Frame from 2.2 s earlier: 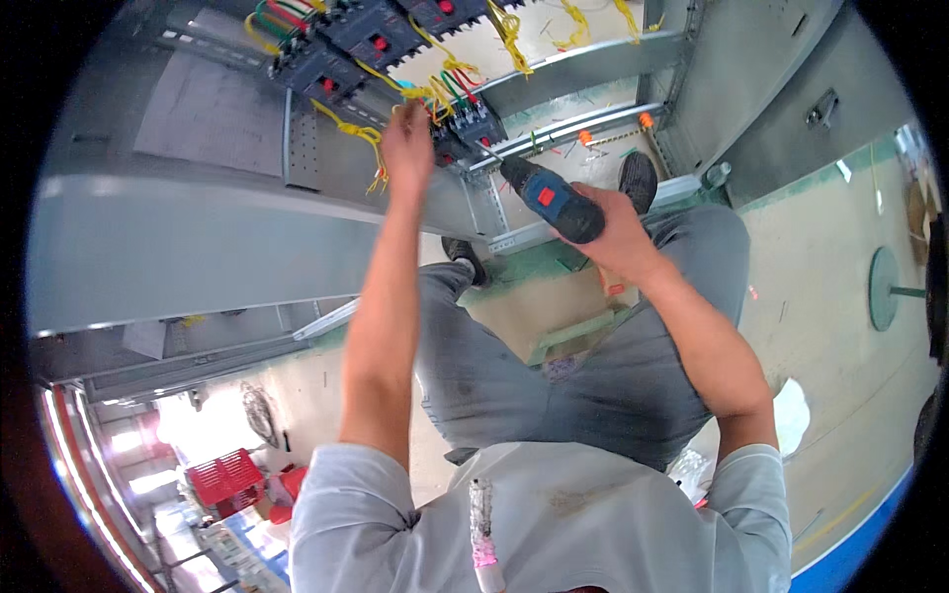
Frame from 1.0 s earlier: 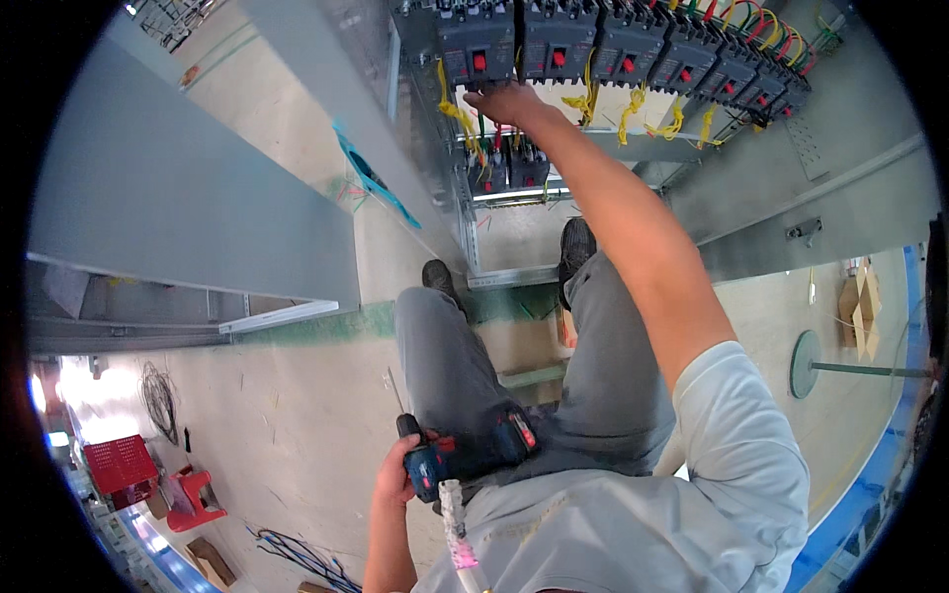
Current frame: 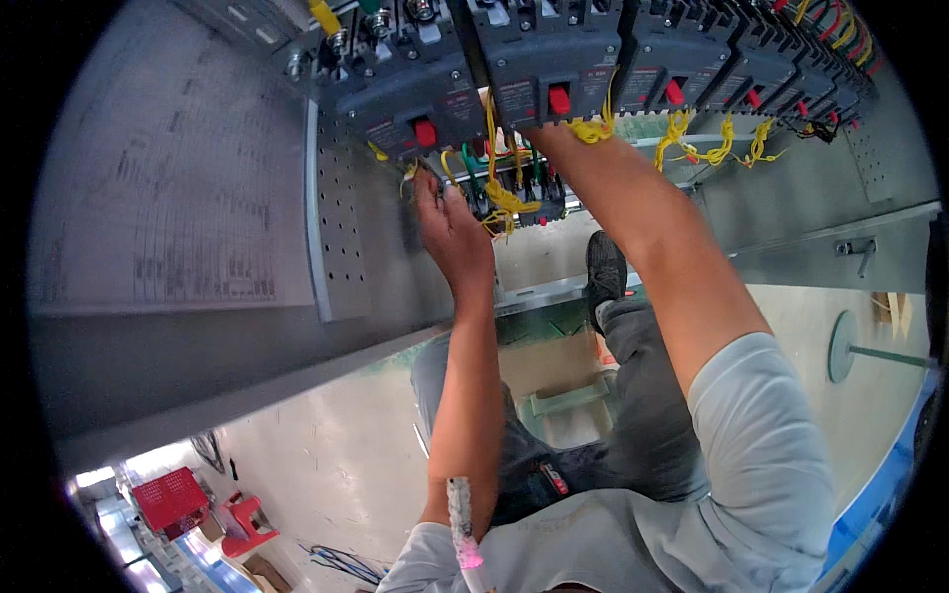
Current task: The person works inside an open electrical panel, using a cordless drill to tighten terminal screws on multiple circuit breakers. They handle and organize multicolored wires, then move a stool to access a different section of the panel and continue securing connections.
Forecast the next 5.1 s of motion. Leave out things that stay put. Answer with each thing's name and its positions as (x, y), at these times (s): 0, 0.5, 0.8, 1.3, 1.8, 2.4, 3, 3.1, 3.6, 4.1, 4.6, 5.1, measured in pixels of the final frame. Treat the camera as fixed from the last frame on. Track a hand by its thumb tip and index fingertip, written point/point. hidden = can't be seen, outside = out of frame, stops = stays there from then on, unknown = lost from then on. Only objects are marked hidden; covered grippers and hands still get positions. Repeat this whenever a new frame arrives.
left hand: (452, 190)/(429, 168) (466, 183)/(451, 169) (459, 178)/(453, 160) (446, 169)/(457, 159) (453, 166)/(463, 159) (457, 169)/(458, 162) (475, 184)/(465, 172) (475, 180)/(467, 174) (495, 198)/(473, 191) (498, 179)/(495, 172) (525, 193)/(508, 180) (536, 200)/(522, 184)
right hand: (474, 127)/(464, 120) (486, 132)/(477, 125) (486, 136)/(478, 129) (508, 134)/(500, 126) (510, 139)/(503, 129) (503, 139)/(498, 129) (509, 129)/(505, 121) (507, 127)/(503, 119) unknown

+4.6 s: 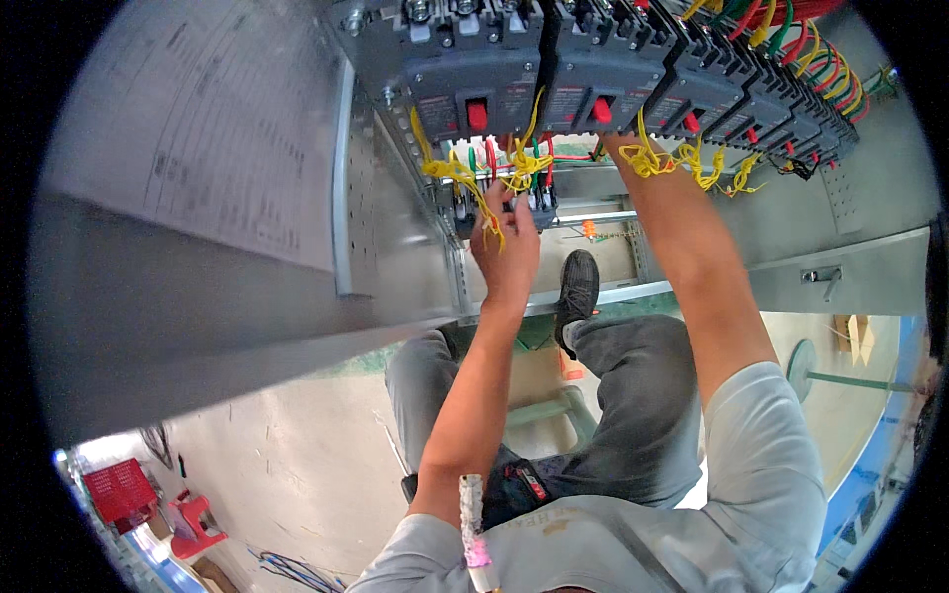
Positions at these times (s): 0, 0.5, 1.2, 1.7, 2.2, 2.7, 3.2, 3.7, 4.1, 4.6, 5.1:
left hand: (522, 200)/(506, 186) (530, 208)/(517, 192) (526, 143)/(520, 129) (542, 142)/(532, 133) (555, 151)/(541, 132) (535, 148)/(527, 138) (496, 197)/(477, 173) (499, 323)/(492, 301) (533, 270)/(520, 239) (538, 193)/(532, 171) (525, 192)/(524, 174)

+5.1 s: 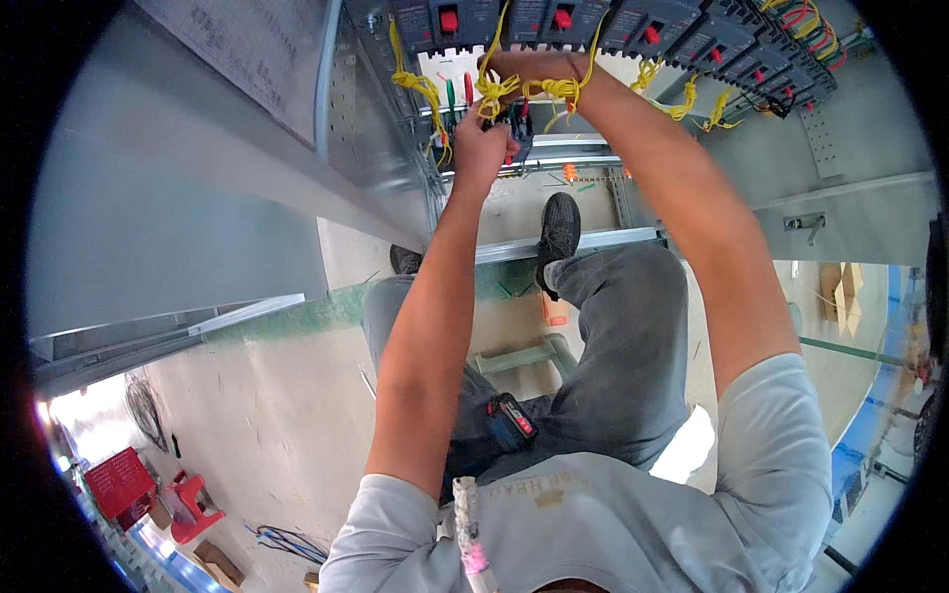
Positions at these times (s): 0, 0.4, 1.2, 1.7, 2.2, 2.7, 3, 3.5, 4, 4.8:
left hand: (503, 127)/(502, 111) (508, 120)/(507, 115) (483, 110)/(476, 100) (461, 97)/(457, 98) (494, 101)/(486, 98) (486, 90)/(490, 101) (482, 89)/(484, 98) (491, 93)/(493, 101) (447, 117)/(436, 112) (425, 90)/(443, 94)
right hand: (501, 110)/(494, 78) (495, 116)/(494, 90) (447, 76)/(441, 59) (439, 90)/(438, 78) (456, 72)/(454, 69) (437, 69)/(431, 60) (445, 71)/(432, 60) (485, 98)/(461, 76) (473, 82)/(454, 64) (453, 91)/(449, 79)

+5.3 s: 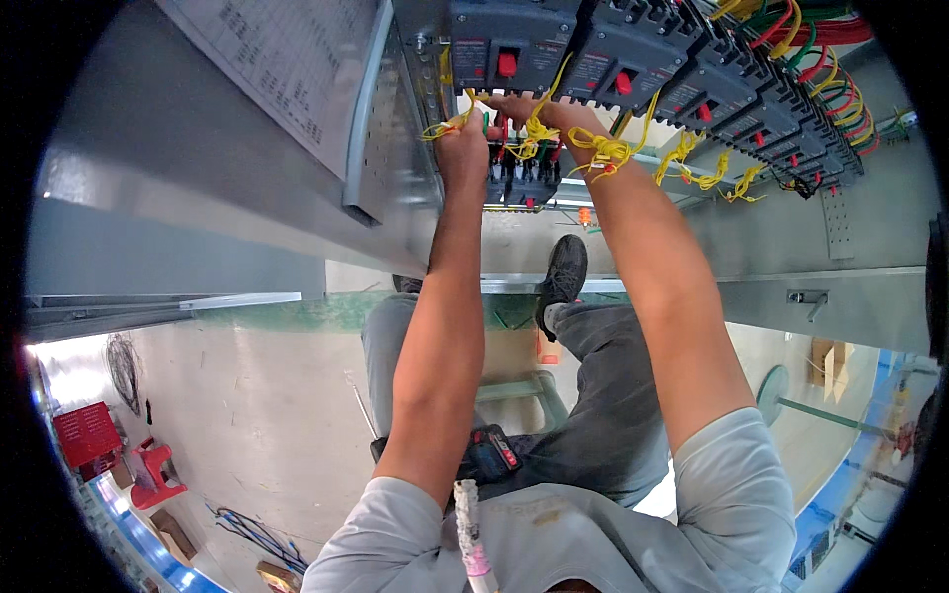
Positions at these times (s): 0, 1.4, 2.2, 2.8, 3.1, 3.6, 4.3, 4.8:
blue and black cordless drill: (477, 460) (477, 460) (444, 472) (608, 379) (656, 336) (699, 336) (717, 341) (727, 348)
left hand: (476, 104)/(487, 116) (473, 308)/(470, 293) (523, 244)/(516, 212) (536, 156)/(531, 97) (530, 147)/(527, 105) (518, 85)/(503, 82) (549, 90)/(520, 103) (539, 189)/(528, 157)
right hand: (522, 123)/(526, 101) (521, 430)/(489, 394) (471, 479)/(445, 458) (617, 424)/(607, 383) (646, 383)/(642, 354) (683, 358)/(677, 338) (707, 349)/(697, 332) (714, 355)/(703, 335)

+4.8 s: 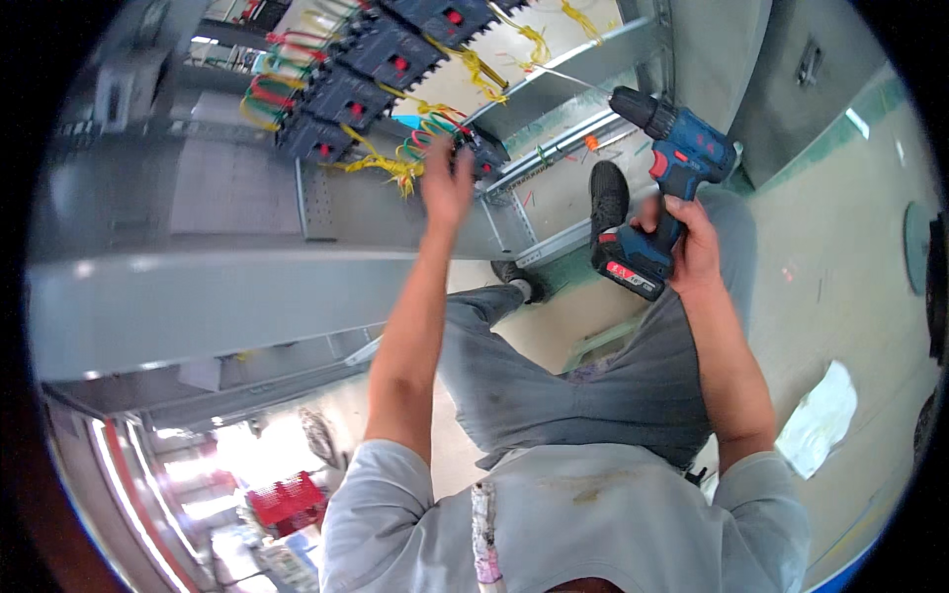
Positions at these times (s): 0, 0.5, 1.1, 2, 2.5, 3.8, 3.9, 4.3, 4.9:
blue and black cordless drill: (676, 181) (660, 223) (658, 224) (690, 209) (693, 218) (673, 212) (669, 212) (645, 228) (646, 214)
left hand: (468, 159)/(450, 145) (474, 326)/(465, 311) (461, 245)/(452, 228) (389, 146)/(398, 144) (394, 153)/(399, 148) (401, 149)/(398, 151) (408, 138)/(394, 137) (420, 108)/(428, 118) (435, 117)/(444, 121)
right hand: (673, 197)/(656, 184) (664, 214)/(630, 189) (662, 214)/(634, 197) (689, 203)/(672, 194) (690, 212)/(676, 202) (664, 211)/(654, 204) (662, 213)/(652, 207) (629, 245)/(632, 231) (631, 231)/(636, 217)

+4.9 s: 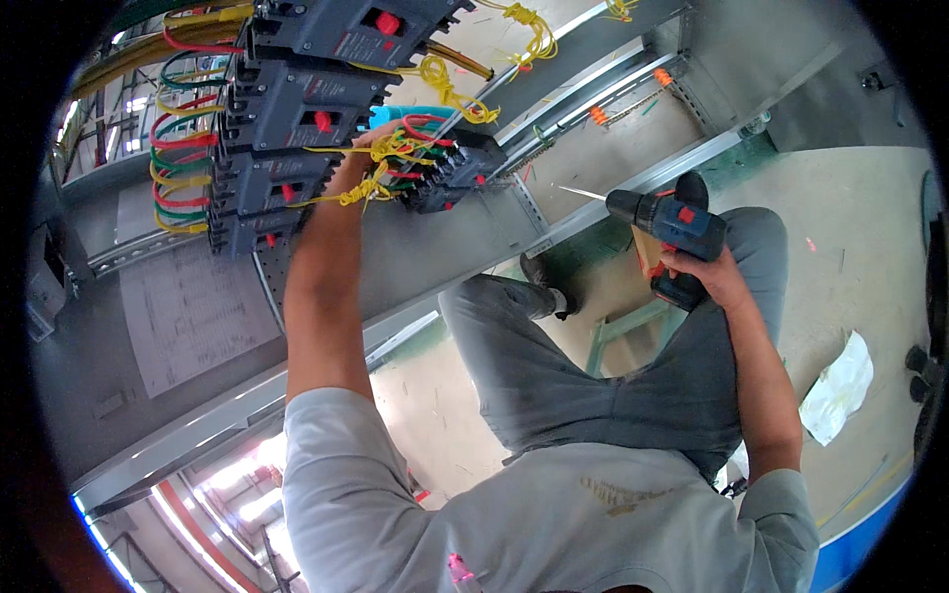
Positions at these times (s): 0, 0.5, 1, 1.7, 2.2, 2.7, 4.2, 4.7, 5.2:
blue and black cordless drill: (682, 236) (679, 240) (672, 248) (668, 245) (667, 250) (663, 253) (750, 268) (733, 254) (748, 303)
left hand: (406, 119)/(419, 117) (402, 123)/(415, 121) (410, 103)/(424, 118) (416, 92)/(436, 123) (397, 119)/(401, 136) (400, 111)/(409, 131) (505, 323)/(497, 308) (507, 336)/(503, 327) (493, 418)/(495, 407)
right hand: (666, 261)/(670, 240) (661, 265)/(667, 237) (657, 272)/(661, 238) (652, 272)/(655, 253) (652, 270)/(656, 256) (642, 275)/(646, 259) (747, 262)/(735, 248) (723, 247)/(718, 242) (740, 286)/(739, 291)

